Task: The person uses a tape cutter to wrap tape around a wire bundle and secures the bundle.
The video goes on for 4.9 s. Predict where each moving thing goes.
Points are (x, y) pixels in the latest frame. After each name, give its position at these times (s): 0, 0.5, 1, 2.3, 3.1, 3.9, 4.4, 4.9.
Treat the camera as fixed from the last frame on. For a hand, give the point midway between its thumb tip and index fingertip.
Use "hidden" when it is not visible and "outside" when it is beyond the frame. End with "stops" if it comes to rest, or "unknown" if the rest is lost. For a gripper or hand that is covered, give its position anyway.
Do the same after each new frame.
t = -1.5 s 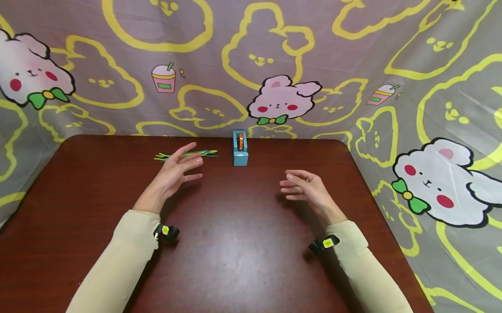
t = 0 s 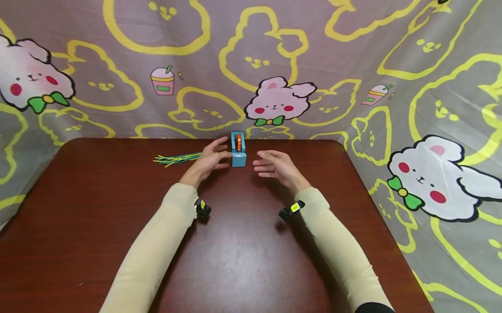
right hand: (258, 154) (251, 152) (245, 152) (237, 152) stops

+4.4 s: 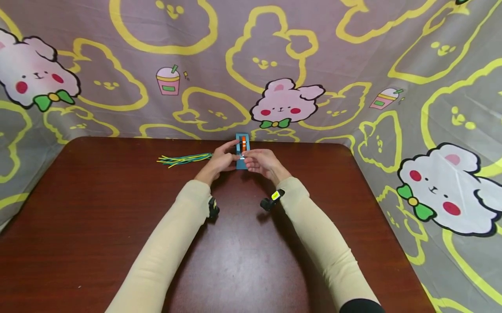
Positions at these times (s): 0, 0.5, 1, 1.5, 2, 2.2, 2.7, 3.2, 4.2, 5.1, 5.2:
right hand: (243, 154) (243, 153) (243, 153) (243, 153) (242, 153) (242, 154) (242, 155) (243, 157) (243, 160) stops

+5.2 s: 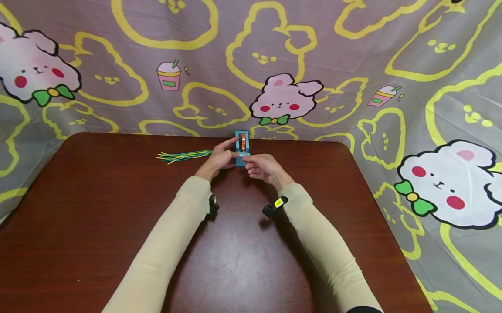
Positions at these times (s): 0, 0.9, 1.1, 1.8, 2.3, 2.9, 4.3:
right hand: (243, 160) (242, 163) (242, 164) (242, 167) (244, 168) (244, 169) (244, 173)

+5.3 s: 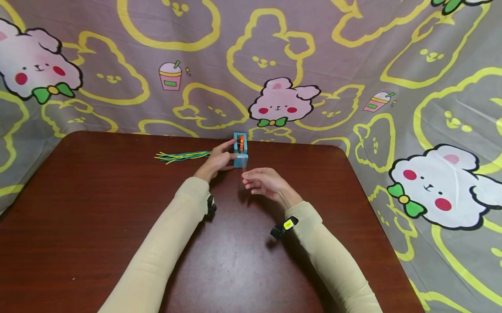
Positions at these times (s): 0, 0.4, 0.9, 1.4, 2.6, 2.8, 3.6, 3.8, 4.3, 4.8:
strip of clear tape: (243, 164) (243, 164) (243, 166) (243, 167) (244, 171) stops
right hand: (242, 176) (242, 177) (243, 180) (242, 182) (243, 188) (243, 189) (244, 193) stops

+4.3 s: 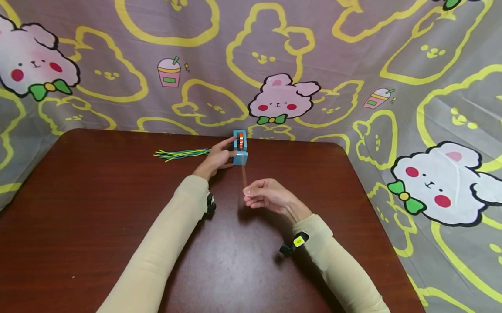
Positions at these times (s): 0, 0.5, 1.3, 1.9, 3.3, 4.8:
left hand: (236, 144) (236, 144) (236, 144) (236, 144) (180, 149) (183, 159)

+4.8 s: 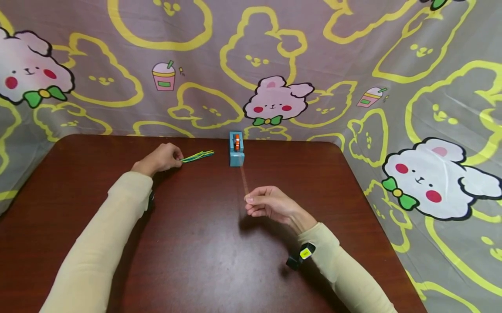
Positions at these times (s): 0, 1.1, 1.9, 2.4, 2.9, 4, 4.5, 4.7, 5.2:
yellow, green and blue wire bundle: (187, 159) (187, 159) (186, 158) (187, 159) (186, 160) (204, 174) (220, 184) (228, 186) (239, 189)
left hand: (180, 162) (182, 164) (180, 166) (183, 165) (181, 164) (197, 179) (214, 188) (221, 190) (235, 193)

